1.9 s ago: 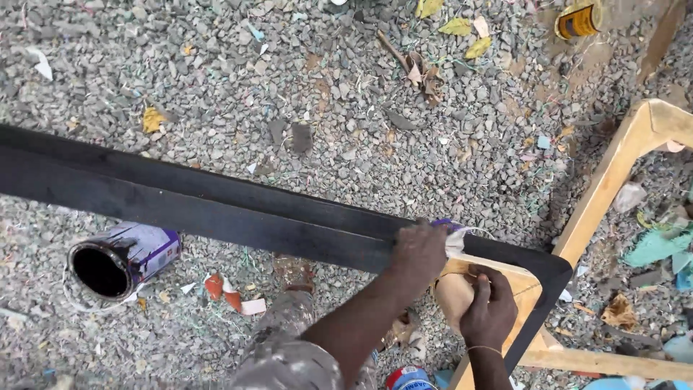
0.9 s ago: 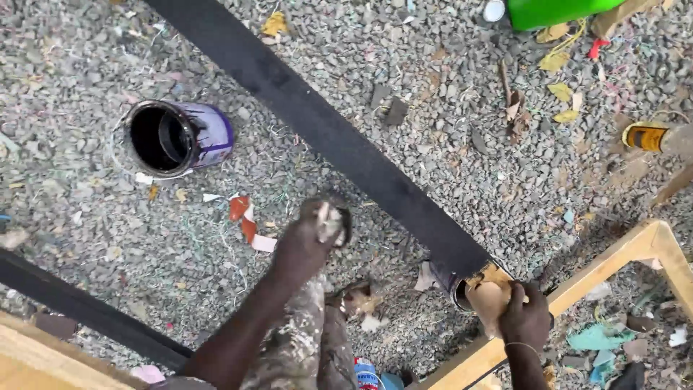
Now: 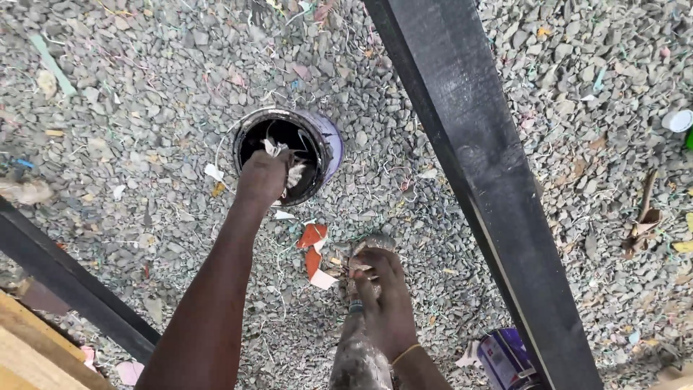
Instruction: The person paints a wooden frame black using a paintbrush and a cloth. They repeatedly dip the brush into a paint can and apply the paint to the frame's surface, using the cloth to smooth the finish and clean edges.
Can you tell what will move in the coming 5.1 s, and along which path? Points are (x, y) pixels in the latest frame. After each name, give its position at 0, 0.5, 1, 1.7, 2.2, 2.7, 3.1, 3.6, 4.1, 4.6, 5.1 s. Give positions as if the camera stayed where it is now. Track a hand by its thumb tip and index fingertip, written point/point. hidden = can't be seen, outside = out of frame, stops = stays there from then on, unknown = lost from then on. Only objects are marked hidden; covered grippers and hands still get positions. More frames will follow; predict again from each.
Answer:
white cloth with black paint pad: (285, 163) (451, 213) (506, 333) (545, 378) outside (565, 217) (583, 325) (570, 254) (570, 230) (564, 146) (568, 329)
left hand: (287, 149)/(281, 170) (452, 210)/(454, 215) (507, 313)/(505, 308) (550, 379)/(558, 368) outside (569, 234)/(538, 221) (581, 336)/(563, 320) (592, 270)/(558, 245) (572, 213)/(573, 215) (560, 147)/(537, 137) (535, 325)/(576, 315)
right hand: (360, 269)/(356, 259) (580, 324)/(571, 301) outside outside outside outside outside outside outside outside outside

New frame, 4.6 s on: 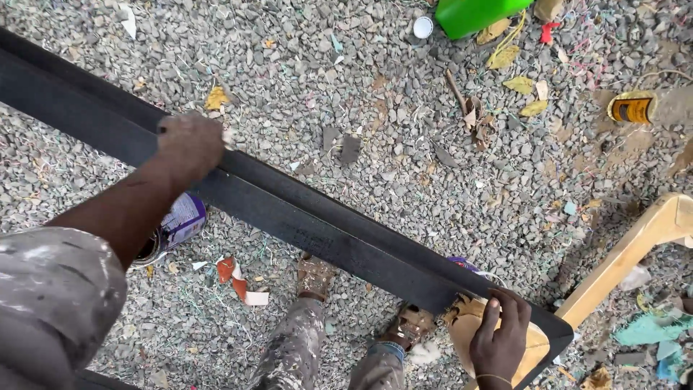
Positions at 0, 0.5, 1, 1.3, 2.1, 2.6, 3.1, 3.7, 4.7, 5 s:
white cloth with black paint pad: (224, 141) (350, 249) (60, 192) (137, 230) (289, 318) (502, 304) (419, 326) (557, 375) (464, 297) (476, 329)
left hand: (208, 147)/(196, 149) (325, 259)/(349, 236) (64, 190)/(55, 192) (144, 234)/(139, 228) (259, 352)/(285, 309) (497, 310)/(488, 302) (426, 325)/(410, 321) (546, 359)/(567, 356) (481, 286)/(465, 273) (486, 358)/(491, 336)
right hand: (497, 301)/(488, 293) (493, 307)/(484, 297) (305, 310)/(312, 300) (185, 301)/(193, 291) (504, 370)/(511, 359) (546, 372)/(537, 353) (546, 370)/(535, 350) outside outside/(552, 388) (534, 371)/(527, 357)

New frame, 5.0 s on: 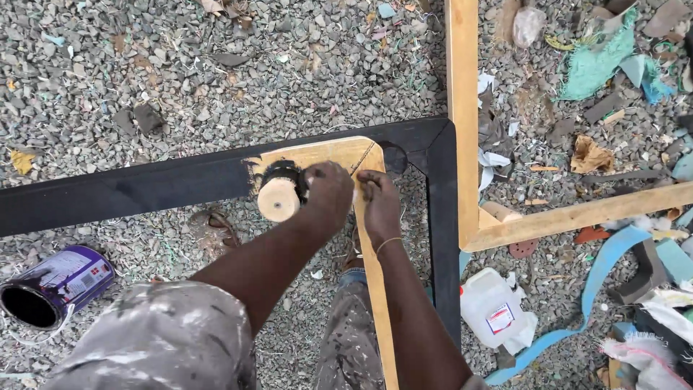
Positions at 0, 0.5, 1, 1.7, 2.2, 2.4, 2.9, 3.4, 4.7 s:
white cloth with black paint pad: (302, 184) (260, 153) (324, 161) (315, 146) (260, 227) (324, 204) (239, 177) (320, 223) (287, 212)
left hand: (331, 204)/(329, 182) (265, 156)/(259, 162) (306, 175)/(303, 175) (305, 161)/(298, 164) (253, 215)/(260, 219) (303, 211)/(303, 191) (253, 189)/(254, 197) (323, 224)/(314, 216) (282, 207)/(297, 226)
right hand: (369, 183)/(356, 174) (339, 182)/(324, 158) (352, 194)/(323, 163) (350, 184)/(324, 161) (316, 153)/(315, 147) (292, 135)/(301, 132) (300, 152)/(309, 148) (311, 112)/(310, 144) (255, 150)/(289, 163)

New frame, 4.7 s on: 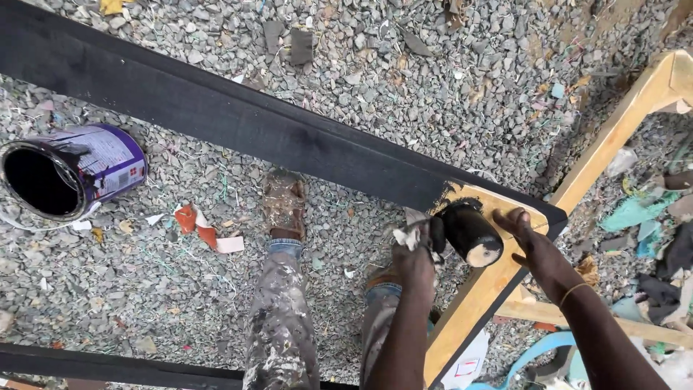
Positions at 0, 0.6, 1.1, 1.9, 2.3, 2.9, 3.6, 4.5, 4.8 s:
white cloth with black paint pad: (420, 235) (421, 222) (426, 242) (426, 248) (458, 274) (424, 255) (488, 259) (463, 248) (441, 275)
left hand: (427, 233)/(417, 250) (432, 229)/(427, 236) (425, 252)/(425, 260) (424, 260)/(424, 258) (447, 253)/(462, 257) (449, 255)/(400, 257) (482, 274)/(494, 257) (454, 263)/(468, 236) (432, 303)/(435, 260)
right hand: (526, 213)/(494, 215) (529, 213)/(497, 216) (525, 216)/(497, 219) (529, 220)/(495, 217) (527, 223)/(496, 217) (539, 233)/(502, 217) (553, 238)/(512, 219) (544, 231)/(511, 215) (539, 230)/(501, 215)

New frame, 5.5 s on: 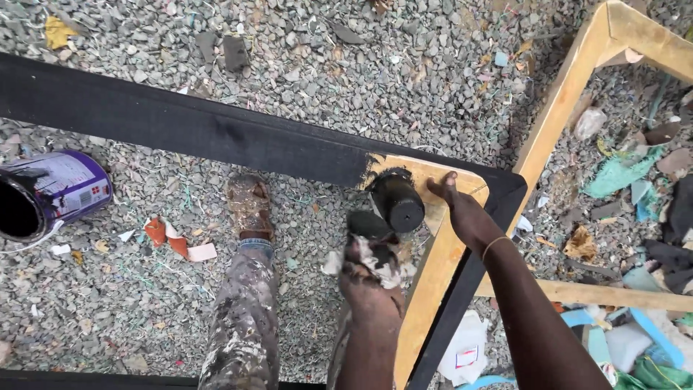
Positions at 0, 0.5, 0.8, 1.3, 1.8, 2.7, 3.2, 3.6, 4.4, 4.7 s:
white cloth with black paint pad: (369, 247) (358, 224) (395, 282) (278, 275) (53, 265) (21, 246) (128, 255) (134, 227) (162, 233) (283, 192)
open purple can of black paint: (50, 194) (50, 194) (50, 194) (50, 194) (50, 194) (50, 203) (151, 202) (161, 201) stops
left hand: (345, 264)/(370, 247) (346, 231)/(355, 228) (385, 295)/(397, 262) (282, 266)/(286, 280) (31, 264)/(36, 281) (1, 242)/(26, 241) (108, 243)/(129, 257) (140, 233)/(130, 225) (159, 214)/(167, 223) (289, 195)/(294, 178)
right hand: (451, 175)/(423, 186) (446, 178)/(422, 187) (446, 180)/(425, 187) (437, 180)/(424, 179) (82, 255)/(109, 243) (116, 228)/(148, 232) (152, 211)/(179, 225) (163, 217)/(189, 228) (273, 247)/(261, 257) (462, 229)/(451, 222)

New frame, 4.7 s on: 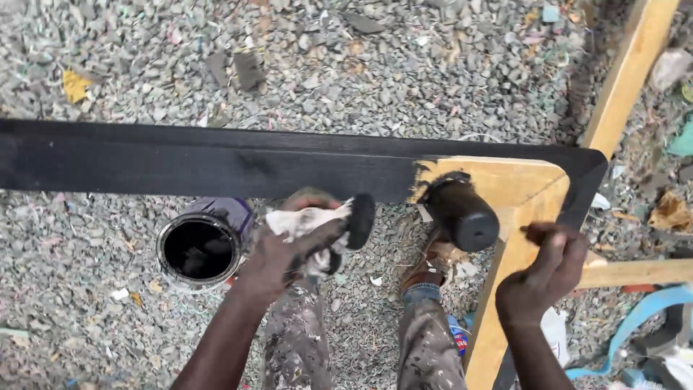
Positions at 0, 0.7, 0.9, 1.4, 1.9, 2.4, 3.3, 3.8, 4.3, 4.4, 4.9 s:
white cloth with black paint pad: (328, 229) (551, 181) (463, 163) (507, 149) (567, 98) (479, 106) (449, 118) (513, 104) (419, 133) (393, 130) (585, 148)
left hand: (336, 232)/(337, 209) (534, 168)/(557, 189) (460, 150)/(476, 172) (496, 148)/(510, 146) (586, 87)/(551, 104) (470, 89)/(457, 105) (448, 100)/(427, 108) (530, 107)/(519, 98) (425, 145)/(413, 146) (398, 144)/(387, 146) (576, 152)/(568, 148)
right hand: (559, 245)/(538, 233) (624, 197)/(610, 178) (623, 194)/(609, 176) (623, 189)/(612, 172) (615, 175)/(606, 164) (582, 127)/(559, 120) (540, 142)/(534, 144) (632, 170)/(654, 162) (627, 182)/(619, 182) (627, 182)/(619, 180) (639, 181)/(625, 173)

